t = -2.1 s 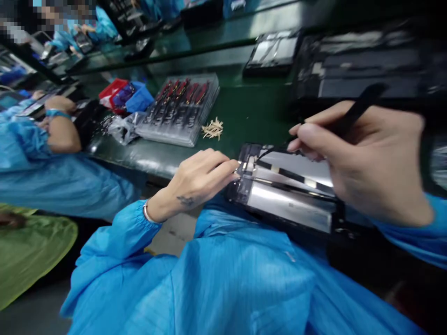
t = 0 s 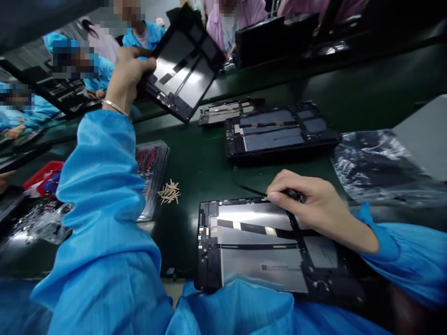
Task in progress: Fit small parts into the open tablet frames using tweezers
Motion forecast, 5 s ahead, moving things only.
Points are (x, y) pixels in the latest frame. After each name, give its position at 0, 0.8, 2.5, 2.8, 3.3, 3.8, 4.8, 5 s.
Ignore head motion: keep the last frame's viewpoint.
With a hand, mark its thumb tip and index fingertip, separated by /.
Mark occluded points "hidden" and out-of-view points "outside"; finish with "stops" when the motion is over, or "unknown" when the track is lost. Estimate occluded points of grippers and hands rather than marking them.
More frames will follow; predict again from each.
black tweezers: (295, 195) (306, 183) hidden (309, 197) (305, 197) (305, 199) (300, 281) (298, 310)
open tablet frame: (272, 247) (272, 247) (272, 247) (272, 247) (272, 247) (272, 247) (263, 234) (264, 236)
thin black flex cable: (250, 189) (265, 185) (268, 209) (269, 208) (270, 207) (271, 207) (265, 200) (264, 198)
right hand: (265, 193)/(270, 202) (279, 190)/(283, 195) unknown

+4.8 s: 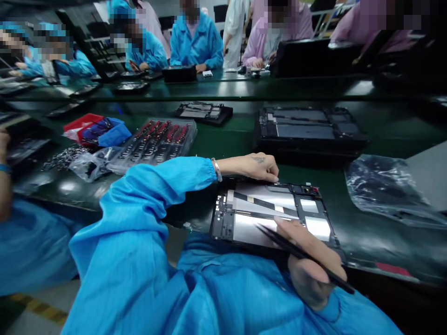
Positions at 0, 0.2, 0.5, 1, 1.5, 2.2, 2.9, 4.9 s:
black tweezers: (310, 237) (308, 250) (313, 237) outside (414, 221) outside (293, 243) outside
open tablet frame: (272, 216) (276, 215) (284, 202) (406, 143) (331, 177) (426, 91) (274, 224) hidden
black foam mat: hidden hidden (231, 238) (231, 238) (231, 238) (231, 238) (212, 225) hidden
thin black flex cable: (284, 186) (284, 185) (296, 170) hidden hidden hidden hidden hidden
left hand: (276, 181)/(270, 186) (280, 179)/(278, 183) (290, 166)/(297, 163) (315, 170)/(283, 167) (290, 151)/(269, 173) (292, 149)/(276, 148) (216, 184)/(218, 179) (267, 103)/(262, 105)

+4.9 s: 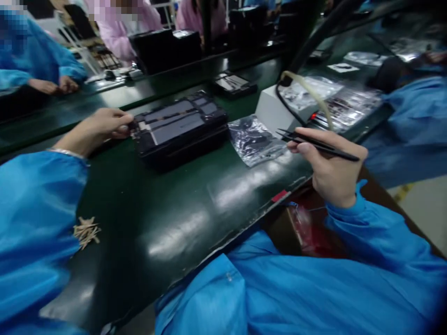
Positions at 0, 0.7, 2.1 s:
black tweezers: (320, 145) (291, 145) outside
left hand: (134, 113)/(130, 117) (258, 170)/(263, 164) (422, 176)/(430, 168)
right hand: (296, 144)/(299, 129) (276, 146)/(273, 149) outside

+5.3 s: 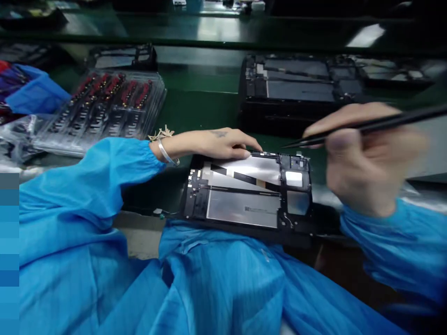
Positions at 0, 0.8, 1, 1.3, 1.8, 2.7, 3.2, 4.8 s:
black tweezers: (367, 128) (280, 133) (278, 134) (277, 132) (277, 132) (278, 133) (281, 132) hidden
left hand: (247, 156)/(260, 155) (231, 155)/(241, 156) (232, 155)/(242, 155) (232, 155)/(242, 155) (232, 155)/(243, 154) (231, 154)/(242, 154) (230, 154)/(241, 153) (91, 84)/(100, 87)
right hand: (323, 125)/(306, 131) (255, 142)/(255, 148) (256, 143)/(255, 148) (256, 140)/(256, 146) (256, 139)/(256, 145) (257, 139)/(257, 147) (261, 134)/(260, 143) unknown

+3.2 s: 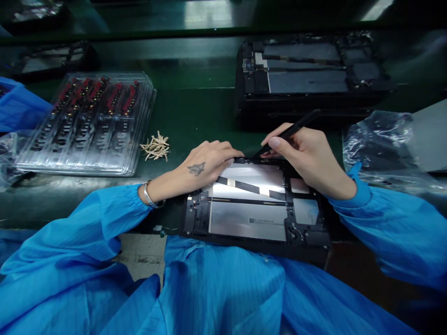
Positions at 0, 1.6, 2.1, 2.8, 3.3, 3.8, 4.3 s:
black tweezers: (288, 133) hidden hidden (239, 151) (248, 158) (245, 159) (243, 152)
thin black flex cable: hidden hidden hidden (221, 159) (233, 168) (221, 156) (221, 143)
beige adhesive backing strip: hidden hidden hidden hidden (222, 134) (191, 138) hidden
left hand: (231, 159)/(243, 156) (71, 93)/(82, 95) (99, 102)/(98, 104) (231, 203)/(236, 192) (224, 155)/(220, 157) (176, 131)/(178, 139) (180, 137)/(189, 131)

